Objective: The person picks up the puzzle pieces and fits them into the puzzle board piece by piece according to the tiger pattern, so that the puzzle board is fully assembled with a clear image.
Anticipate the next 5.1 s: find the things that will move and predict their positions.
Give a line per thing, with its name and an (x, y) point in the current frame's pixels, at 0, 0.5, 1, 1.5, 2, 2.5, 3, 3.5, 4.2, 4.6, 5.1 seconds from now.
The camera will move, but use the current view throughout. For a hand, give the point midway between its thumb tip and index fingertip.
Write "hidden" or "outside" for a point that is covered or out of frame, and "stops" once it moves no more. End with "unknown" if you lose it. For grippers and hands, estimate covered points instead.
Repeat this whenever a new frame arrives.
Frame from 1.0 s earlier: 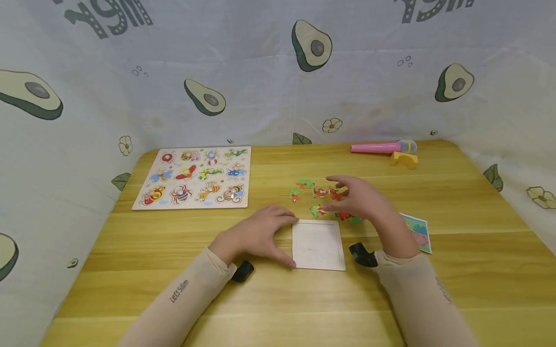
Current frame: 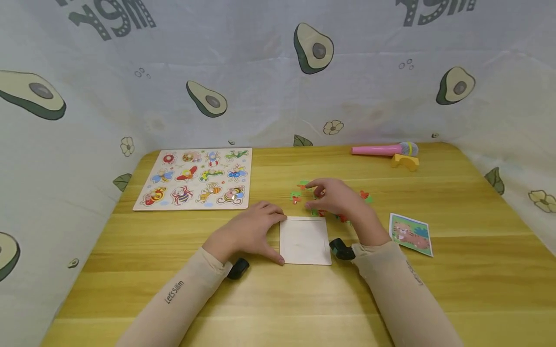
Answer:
green corner piece with tiger ear: (296, 197) (296, 197) (297, 198) (295, 199) (296, 199) (306, 203) (304, 220) (292, 227) stops
right hand: (315, 197) (307, 197) (307, 199) (307, 200) (308, 201) (318, 205) (317, 222) (305, 230) stops

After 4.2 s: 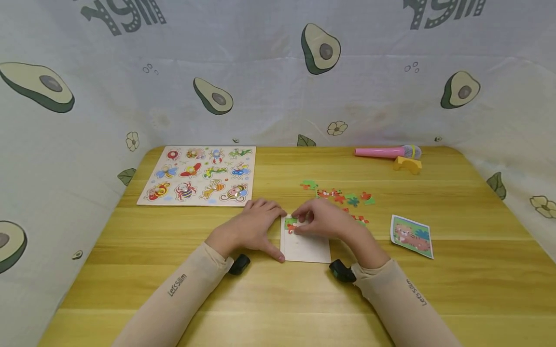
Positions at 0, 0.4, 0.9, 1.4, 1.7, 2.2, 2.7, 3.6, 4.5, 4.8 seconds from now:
right hand: (304, 227) (305, 227) (305, 227) (304, 227) (305, 228) (310, 224) (327, 209) (343, 204) (336, 199) (335, 198)

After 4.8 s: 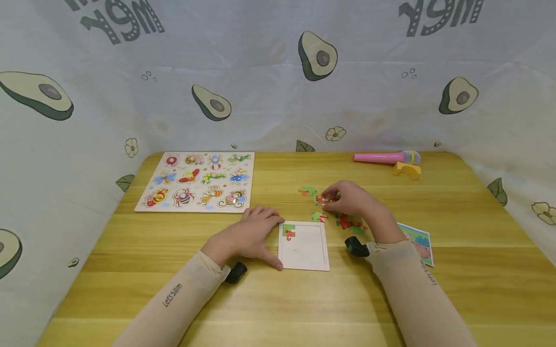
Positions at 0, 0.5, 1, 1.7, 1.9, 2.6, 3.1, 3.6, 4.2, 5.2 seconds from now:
orange tiger face piece with green edge: (321, 200) (321, 202) (320, 203) (317, 220) (306, 231) (292, 242) stops
right hand: (333, 203) (334, 205) (335, 206) (331, 225) (319, 236) (303, 246) stops

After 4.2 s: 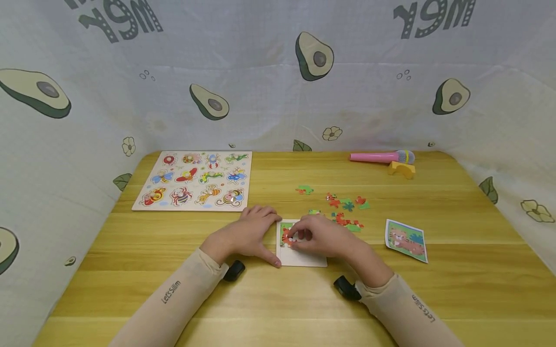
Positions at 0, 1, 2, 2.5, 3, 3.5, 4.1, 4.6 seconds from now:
right hand: (300, 246) (298, 244) (298, 246) (310, 230) (347, 203) stops

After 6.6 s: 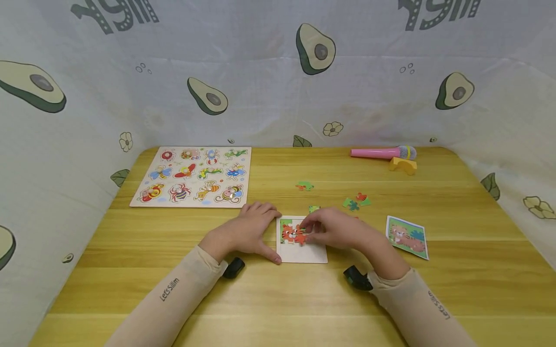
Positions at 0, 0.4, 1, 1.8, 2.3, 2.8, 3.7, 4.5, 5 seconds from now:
right hand: (314, 238) (313, 240) (306, 242) (307, 243) (311, 245) (311, 243) (317, 222) (318, 191) (317, 190)

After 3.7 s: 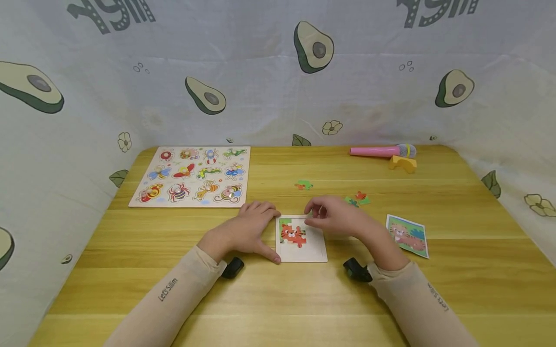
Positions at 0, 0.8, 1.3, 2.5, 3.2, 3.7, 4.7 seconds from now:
green edge piece with orange patch: (303, 185) (304, 185) (305, 187) (304, 193) (302, 215) (298, 224) (297, 225)
right hand: (316, 221) (317, 190) (316, 189) (317, 195) (316, 218) (313, 226) (311, 232)

